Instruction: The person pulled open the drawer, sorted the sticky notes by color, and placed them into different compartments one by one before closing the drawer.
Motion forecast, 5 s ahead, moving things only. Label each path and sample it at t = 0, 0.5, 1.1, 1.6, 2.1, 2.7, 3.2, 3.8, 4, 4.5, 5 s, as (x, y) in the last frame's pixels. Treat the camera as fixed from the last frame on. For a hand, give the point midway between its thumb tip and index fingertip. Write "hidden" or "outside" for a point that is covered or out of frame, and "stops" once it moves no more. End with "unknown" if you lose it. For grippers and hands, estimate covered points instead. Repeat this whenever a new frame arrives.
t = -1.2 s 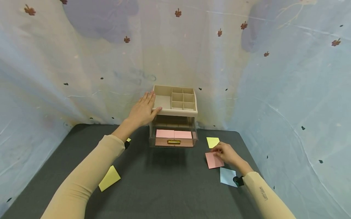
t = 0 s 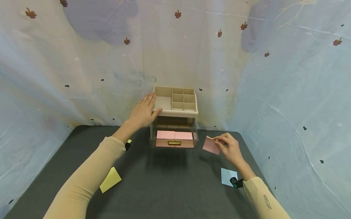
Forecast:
pink sticky note pad: (212, 145) (212, 135) (209, 124) (194, 122) (180, 126) (176, 133) (174, 135) stops
right hand: (213, 142) (215, 132) (213, 122) (197, 119) (181, 123) (175, 129) (172, 131) (172, 131) (172, 132) (172, 133) (173, 130)

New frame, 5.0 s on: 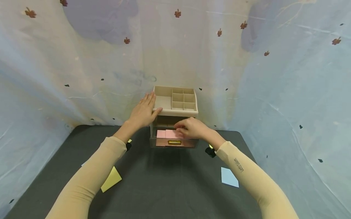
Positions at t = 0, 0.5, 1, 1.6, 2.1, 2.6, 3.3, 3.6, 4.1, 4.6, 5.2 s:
pink sticky note pad: (173, 135) (173, 135) (173, 135) (173, 135) (173, 135) (173, 135) (174, 134) (174, 133) (174, 131) (174, 128) (174, 124)
clear drawer with gold handle: (174, 139) (174, 139) (174, 139) (174, 139) (174, 139) (175, 137) (174, 137) (174, 136) (174, 133) (174, 129) (174, 126)
right hand: (173, 129) (178, 126) (189, 133) (184, 149) (176, 148) (174, 145) (173, 144) (173, 142) (173, 139) (173, 135) (172, 130)

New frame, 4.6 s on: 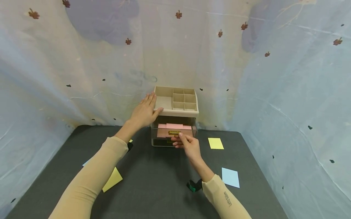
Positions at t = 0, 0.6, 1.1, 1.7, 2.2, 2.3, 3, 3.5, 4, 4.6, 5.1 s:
clear drawer with gold handle: (175, 130) (175, 126) (175, 124) stops
right hand: (174, 135) (173, 131) (173, 127) (174, 124) (174, 121) (174, 122) (172, 131) (170, 137) stops

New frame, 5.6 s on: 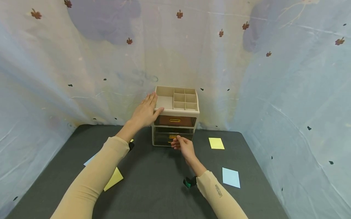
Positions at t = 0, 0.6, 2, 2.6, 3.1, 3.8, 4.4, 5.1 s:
clear drawer with gold handle: (173, 136) (173, 140) (173, 147) stops
right hand: (173, 138) (172, 145) (172, 156) (173, 159) (187, 159) (216, 159) (229, 166) (228, 175)

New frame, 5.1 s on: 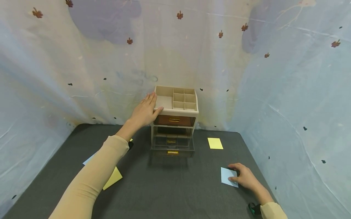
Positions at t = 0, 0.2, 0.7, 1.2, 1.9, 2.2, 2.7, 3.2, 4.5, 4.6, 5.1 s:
blue sticky note pad: (229, 177) (229, 177) (230, 177) (230, 177) (231, 177) (231, 177) (229, 172) (224, 161) (210, 142) (209, 141) (198, 138)
right hand: (226, 174) (226, 175) (226, 175) (227, 174) (231, 169) (231, 170) (230, 165) (227, 155) (215, 139) (213, 138) (202, 135)

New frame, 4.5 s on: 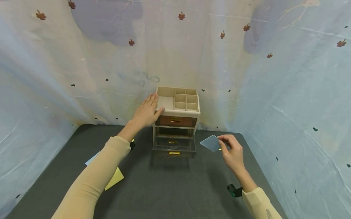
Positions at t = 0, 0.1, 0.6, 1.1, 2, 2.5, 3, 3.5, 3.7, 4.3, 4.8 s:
blue sticky note pad: (211, 144) (209, 143) (199, 140) (189, 140) (171, 141) (165, 145) (162, 147) stops
right hand: (216, 140) (215, 139) (204, 137) (193, 136) (173, 136) (165, 140) (160, 144) (159, 141) (159, 140) (160, 142) (160, 144)

